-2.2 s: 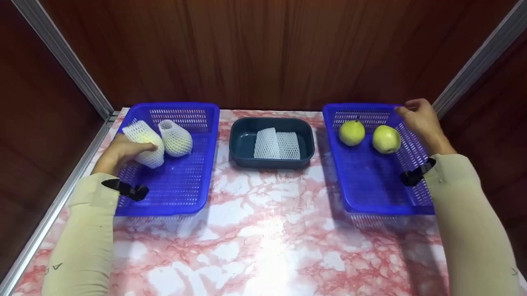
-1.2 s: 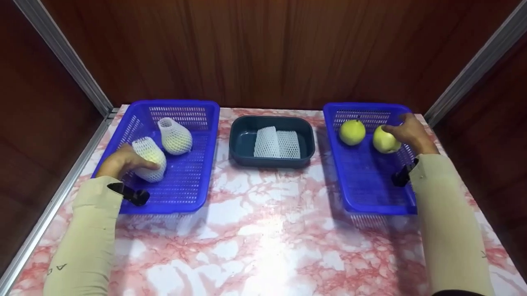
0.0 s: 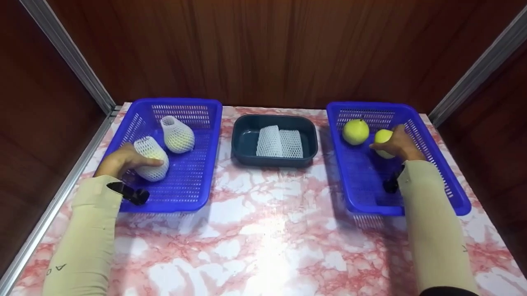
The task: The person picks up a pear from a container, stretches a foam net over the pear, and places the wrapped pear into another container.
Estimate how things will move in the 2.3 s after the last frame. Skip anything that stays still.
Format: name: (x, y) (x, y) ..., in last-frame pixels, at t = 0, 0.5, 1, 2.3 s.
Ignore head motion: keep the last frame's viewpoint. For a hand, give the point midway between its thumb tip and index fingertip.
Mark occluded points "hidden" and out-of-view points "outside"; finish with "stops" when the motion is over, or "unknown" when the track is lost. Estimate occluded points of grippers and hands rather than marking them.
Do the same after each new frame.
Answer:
yellow-green pear: (385, 143) (388, 147) (388, 147) (366, 122)
left hand: (151, 154) (152, 154) (146, 138) (228, 114)
right hand: (388, 134) (387, 143) (387, 143) (365, 116)

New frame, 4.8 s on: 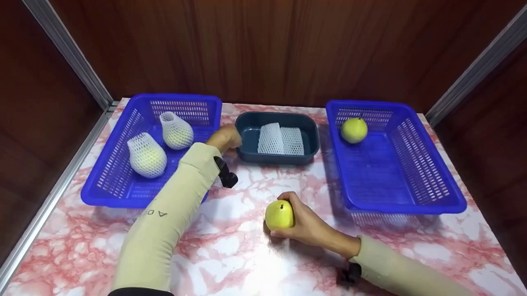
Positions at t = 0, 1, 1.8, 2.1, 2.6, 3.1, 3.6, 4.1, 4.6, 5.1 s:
white foam net sleeve: (271, 139) (271, 139) (271, 139) (271, 139) (271, 139) (271, 139) (271, 139) (274, 138) (271, 133) (274, 124)
left hand: (240, 142) (244, 141) (249, 137) (249, 136) (248, 133) (261, 125) (271, 136) (267, 143) (262, 137) (267, 129)

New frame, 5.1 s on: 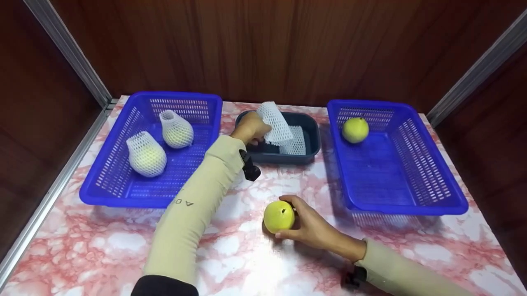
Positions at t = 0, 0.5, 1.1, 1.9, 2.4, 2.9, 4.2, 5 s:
white foam net sleeve: (275, 123) (272, 115) (279, 119) (293, 134) (294, 146) (290, 167) (298, 180) (283, 215)
left hand: (268, 128) (269, 120) (272, 124) (290, 150) (286, 160) (291, 167) (284, 164) (272, 198)
right hand: (282, 213) (287, 204) (306, 175) (307, 160) (313, 156) (304, 163) (308, 170) (299, 202)

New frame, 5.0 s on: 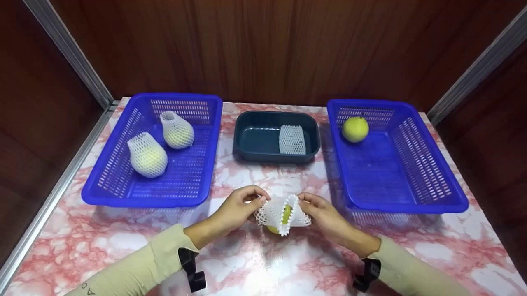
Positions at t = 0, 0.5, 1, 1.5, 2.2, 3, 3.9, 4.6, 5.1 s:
yellow-green pear: (279, 219) (279, 219) (280, 218) (280, 217) (279, 218) (279, 217) (279, 216) (283, 191) (281, 184)
white foam net sleeve: (283, 214) (282, 209) (283, 210) (281, 210) (280, 215) (280, 215) (279, 215) (283, 188) (281, 181)
left hand: (272, 197) (273, 207) (280, 211) (281, 210) (279, 216) (279, 213) (281, 215) (283, 189) (279, 183)
right hand: (299, 202) (298, 203) (298, 199) (292, 206) (289, 213) (288, 212) (287, 212) (294, 190) (297, 184)

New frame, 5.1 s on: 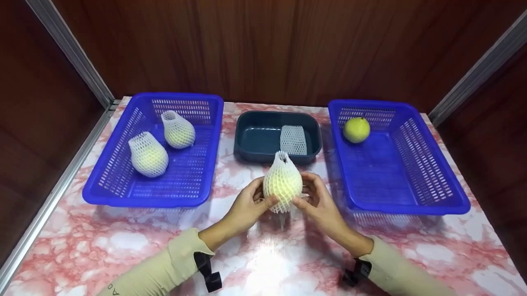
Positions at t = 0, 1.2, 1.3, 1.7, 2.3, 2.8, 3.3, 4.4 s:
yellow-green pear: (282, 184) (287, 180) (287, 179) (284, 184) (286, 186) (286, 190) (284, 189) (251, 160)
white foam net sleeve: (282, 182) (287, 177) (287, 177) (284, 181) (286, 184) (286, 190) (284, 186) (250, 156)
left hand: (281, 184) (275, 178) (273, 178) (281, 183) (282, 182) (282, 186) (284, 187) (248, 152)
right hand: (298, 184) (306, 175) (308, 175) (297, 179) (294, 185) (298, 190) (296, 187) (291, 168)

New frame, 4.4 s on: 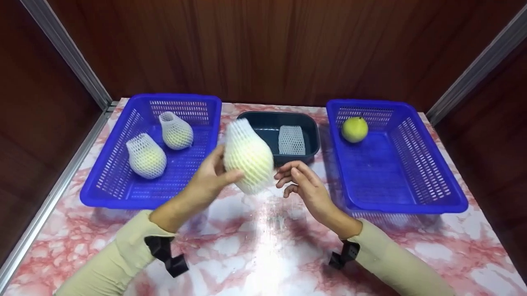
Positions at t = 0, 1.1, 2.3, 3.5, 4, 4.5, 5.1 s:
yellow-green pear: (249, 160) (168, 130) (186, 157) (185, 162) stops
white foam net sleeve: (248, 157) (166, 127) (186, 154) (184, 160) stops
left hand: (246, 153) (170, 124) (187, 151) (187, 154) (188, 158) (188, 159) (178, 149)
right hand: (289, 169) (218, 193) (208, 201) (208, 201) (208, 200) (208, 200) (211, 197)

